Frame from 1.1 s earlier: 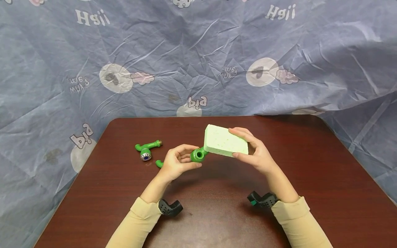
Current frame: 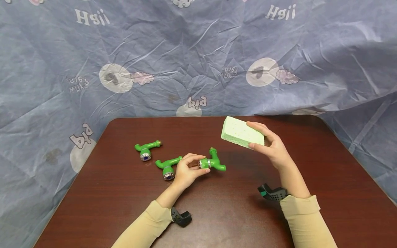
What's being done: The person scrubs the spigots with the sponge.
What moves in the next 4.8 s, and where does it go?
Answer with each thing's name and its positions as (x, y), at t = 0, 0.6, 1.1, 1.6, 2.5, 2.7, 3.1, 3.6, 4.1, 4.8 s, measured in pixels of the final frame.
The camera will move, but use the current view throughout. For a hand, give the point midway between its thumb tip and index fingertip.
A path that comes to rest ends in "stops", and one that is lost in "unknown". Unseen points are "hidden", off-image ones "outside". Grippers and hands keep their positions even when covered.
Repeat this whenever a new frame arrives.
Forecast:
light green sponge: (242, 133) (239, 136) (238, 137) (239, 138) (238, 139) (237, 139) (238, 139) (236, 140) (232, 148) (229, 149)
green spigot: (167, 166) (167, 166) (167, 166) (167, 166) (169, 161) (169, 158) (172, 156) (191, 144) (208, 142) (204, 142)
left hand: (211, 164) (208, 163) (203, 157) (179, 155) (172, 165) (168, 163) (167, 157) (182, 146) (195, 141) (194, 143)
right hand: (253, 135) (249, 137) (248, 139) (249, 139) (248, 140) (248, 140) (248, 140) (247, 141) (242, 149) (239, 149)

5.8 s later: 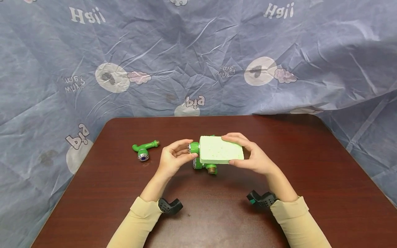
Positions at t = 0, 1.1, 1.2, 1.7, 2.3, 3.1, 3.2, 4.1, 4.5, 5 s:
light green sponge: (221, 149) (223, 144) (224, 143) (223, 147) (230, 138) (228, 143) (229, 143) (221, 149) (219, 151) (217, 152)
right hand: (231, 150) (233, 145) (234, 146) (233, 149) (240, 141) (237, 142) (237, 143) (229, 148) (227, 150) (225, 152)

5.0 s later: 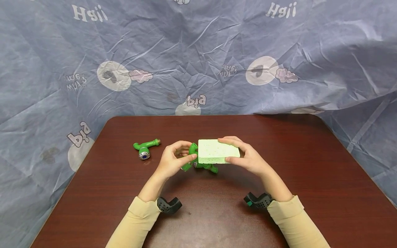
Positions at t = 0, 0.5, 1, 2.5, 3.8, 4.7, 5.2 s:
light green sponge: (218, 151) (219, 154) (219, 152) (226, 147) (221, 145) stops
green spigot: (192, 152) (195, 154) (194, 150) (199, 150) (198, 143) stops
left hand: (199, 151) (201, 156) (199, 152) (200, 149) (199, 145) (196, 146) (195, 145)
right hand: (227, 151) (229, 154) (230, 153) (236, 148) (231, 149) stops

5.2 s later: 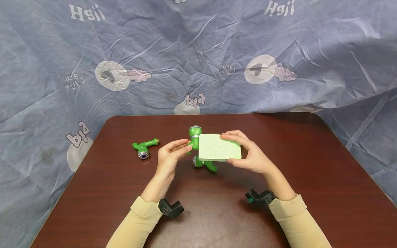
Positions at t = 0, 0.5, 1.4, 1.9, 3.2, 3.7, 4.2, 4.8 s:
light green sponge: (220, 147) (214, 151) (217, 163) (217, 166) (223, 149) (218, 156) (217, 153) (219, 151)
green spigot: (195, 141) (199, 134) (195, 152) (194, 156) (196, 143) (195, 142) (194, 142) (192, 144)
left hand: (193, 144) (197, 145) (199, 146) (201, 153) (194, 145) (192, 142) (194, 144) (195, 145)
right hand: (229, 150) (224, 153) (229, 162) (229, 163) (233, 151) (228, 156) (228, 153) (228, 152)

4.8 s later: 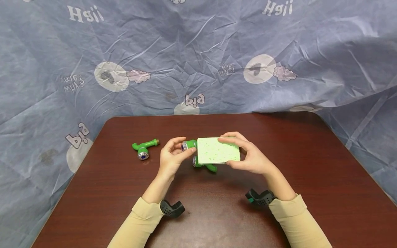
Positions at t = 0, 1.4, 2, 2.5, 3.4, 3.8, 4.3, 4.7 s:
green spigot: (191, 145) (192, 169) (193, 152) (192, 151) (189, 154) (190, 157) (190, 156) (193, 155)
left hand: (194, 145) (199, 150) (199, 149) (199, 147) (199, 147) (205, 151) (204, 150) (198, 144)

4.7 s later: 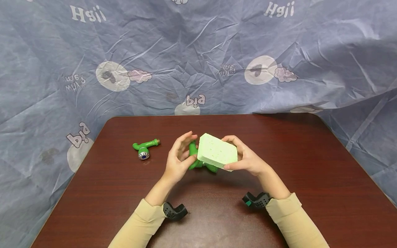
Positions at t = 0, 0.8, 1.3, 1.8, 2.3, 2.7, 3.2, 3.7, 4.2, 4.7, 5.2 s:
light green sponge: (217, 152) (216, 154) (214, 155) (221, 152) (226, 145) (230, 142) stops
green spigot: (194, 155) (191, 153) (191, 155) (194, 155) (185, 148) (179, 152) (178, 157) stops
left hand: (199, 145) (195, 142) (197, 142) (195, 140) (183, 136) (178, 140) (179, 146) (179, 148) (163, 142) (149, 144) (152, 148)
right hand: (227, 156) (225, 156) (223, 157) (229, 155) (235, 147) (239, 144) stops

